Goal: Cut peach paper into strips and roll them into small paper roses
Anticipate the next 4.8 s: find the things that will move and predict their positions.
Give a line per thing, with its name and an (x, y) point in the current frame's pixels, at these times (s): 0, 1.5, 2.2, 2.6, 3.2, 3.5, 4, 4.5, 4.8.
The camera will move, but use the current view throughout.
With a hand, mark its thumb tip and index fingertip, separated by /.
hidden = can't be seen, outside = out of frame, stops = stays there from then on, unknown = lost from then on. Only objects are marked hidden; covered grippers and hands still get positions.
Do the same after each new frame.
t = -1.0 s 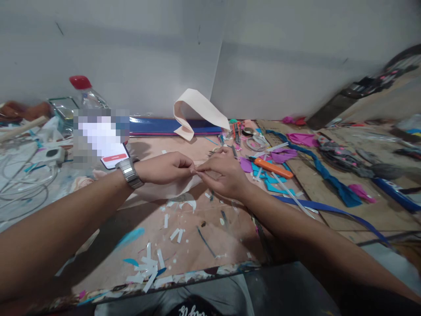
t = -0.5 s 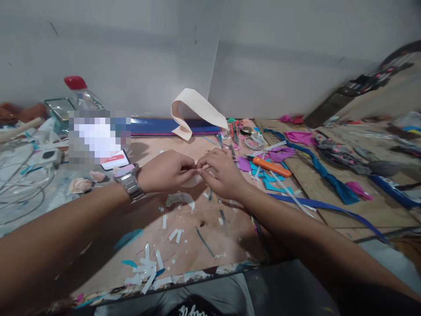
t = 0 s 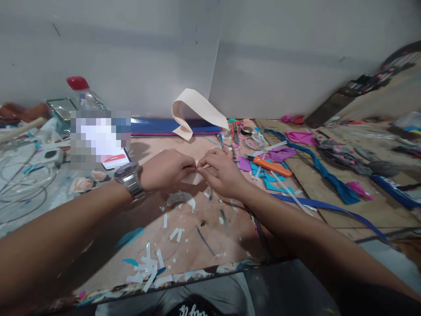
left hand: (198, 168)/(190, 173) (193, 178)/(178, 183) (190, 178)/(189, 184) (194, 174)/(186, 181) (196, 175)/(186, 181) (198, 176)/(189, 182) (197, 174)/(189, 179) (196, 177)/(188, 181) (191, 179)/(187, 183)
right hand: (199, 168)/(199, 170) (195, 176)/(195, 178) (195, 177)/(191, 179) (196, 174)/(194, 177) (197, 175)/(197, 178) (199, 175)/(198, 178) (199, 174)/(199, 176) (197, 175)/(199, 177) (196, 177)/(198, 179)

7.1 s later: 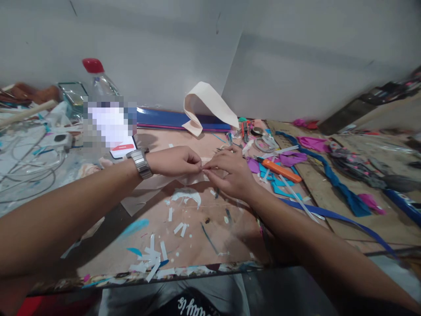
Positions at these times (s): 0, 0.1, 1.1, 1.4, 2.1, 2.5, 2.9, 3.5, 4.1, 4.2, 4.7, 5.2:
long folded peach paper strip: (201, 176) (201, 175) (207, 173) (207, 170) (205, 164) (200, 161) (201, 160) (203, 166) (206, 166) (206, 165) (205, 171) (206, 162)
left hand: (202, 170)/(192, 176) (203, 171)/(191, 176) (210, 170)/(199, 174) (204, 168)/(195, 173) (189, 163)/(187, 170) (178, 160)/(179, 166) (177, 160)/(178, 165) (190, 167)/(191, 170) (204, 162)/(188, 167) (205, 157)/(188, 165) (205, 171)/(191, 174) (198, 162)/(190, 171)
right hand: (206, 169)/(203, 171) (206, 170)/(204, 171) (210, 168)/(210, 169) (213, 167)/(212, 169) (218, 161)/(216, 164) (221, 159)/(218, 162) (224, 157)/(220, 160) (214, 164)/(212, 168) (217, 163)/(215, 166) (218, 162)/(216, 165) (213, 167)/(211, 170) (223, 157)/(221, 159)

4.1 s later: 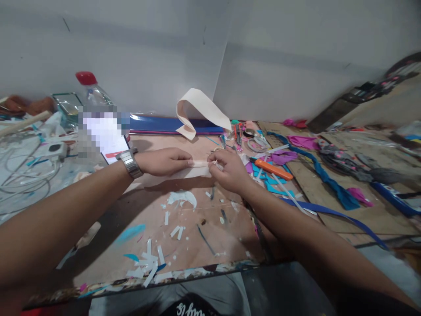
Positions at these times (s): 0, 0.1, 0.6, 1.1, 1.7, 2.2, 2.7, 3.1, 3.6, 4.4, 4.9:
long folded peach paper strip: (199, 169) (199, 168) (199, 173) (199, 165) (196, 174) (198, 178) (197, 180) (195, 179) (195, 178) stops
left hand: (197, 164)/(182, 170) (197, 160)/(182, 168) (198, 173)/(185, 177) (191, 165)/(184, 174) (182, 189)/(178, 188) (200, 178)/(186, 182) (196, 180)/(185, 184) (193, 178)/(185, 182) (200, 177)/(187, 183) (195, 175)/(191, 183) (195, 173)/(185, 178)
right hand: (210, 165)/(208, 168) (211, 164)/(209, 167) (206, 169)/(204, 172) (215, 159)/(214, 161) (217, 158)/(216, 160) (203, 174)/(202, 176) (197, 177)/(198, 180) (196, 176)/(197, 177) (197, 173)/(196, 174) stops

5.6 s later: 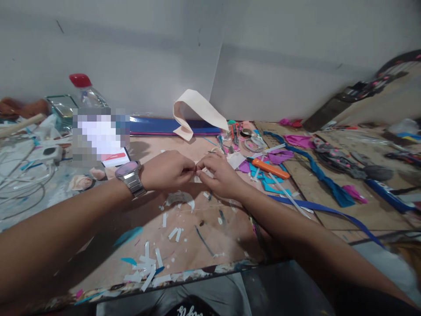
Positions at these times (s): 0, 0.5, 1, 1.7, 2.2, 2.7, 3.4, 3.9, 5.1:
left hand: (195, 173)/(188, 179) (194, 174)/(189, 179) (198, 175)/(188, 180) (195, 178)/(186, 182) (195, 179)/(182, 184) (198, 180)/(185, 186) (195, 180)/(192, 187) (194, 180)/(188, 185) (196, 175)/(191, 180)

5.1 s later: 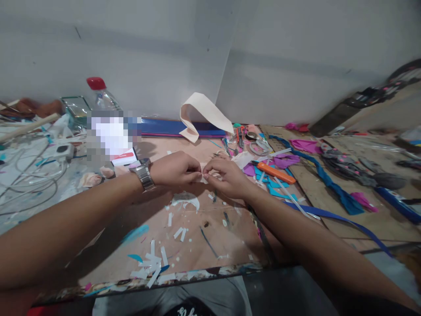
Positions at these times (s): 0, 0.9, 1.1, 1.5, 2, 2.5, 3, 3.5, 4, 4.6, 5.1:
left hand: (203, 176)/(197, 181) (206, 178)/(194, 185) (207, 178)/(196, 185) (204, 181)/(200, 188) (206, 176)/(198, 183) (206, 177)/(196, 182) (203, 177)/(198, 181) (205, 183)/(199, 193) (200, 185)/(204, 192) (204, 179)/(198, 191) (202, 176)/(197, 184)

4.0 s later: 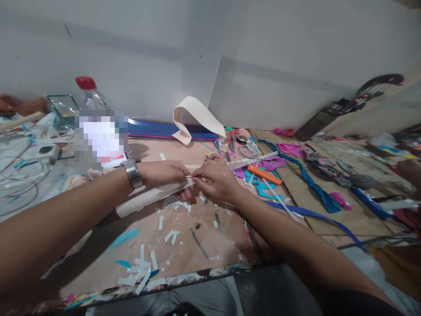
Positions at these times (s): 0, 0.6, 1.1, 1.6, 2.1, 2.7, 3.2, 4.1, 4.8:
long folded peach paper strip: (189, 181) (191, 178) (195, 178) (196, 179) (197, 180) (194, 177) stops
left hand: (191, 186)/(195, 193) (195, 180)/(189, 193) (193, 178)/(188, 185) (196, 178)/(188, 184) (195, 178)/(186, 182) (195, 179)/(189, 184) (193, 181)/(188, 184) (193, 177)/(189, 184) (195, 178)/(187, 185)

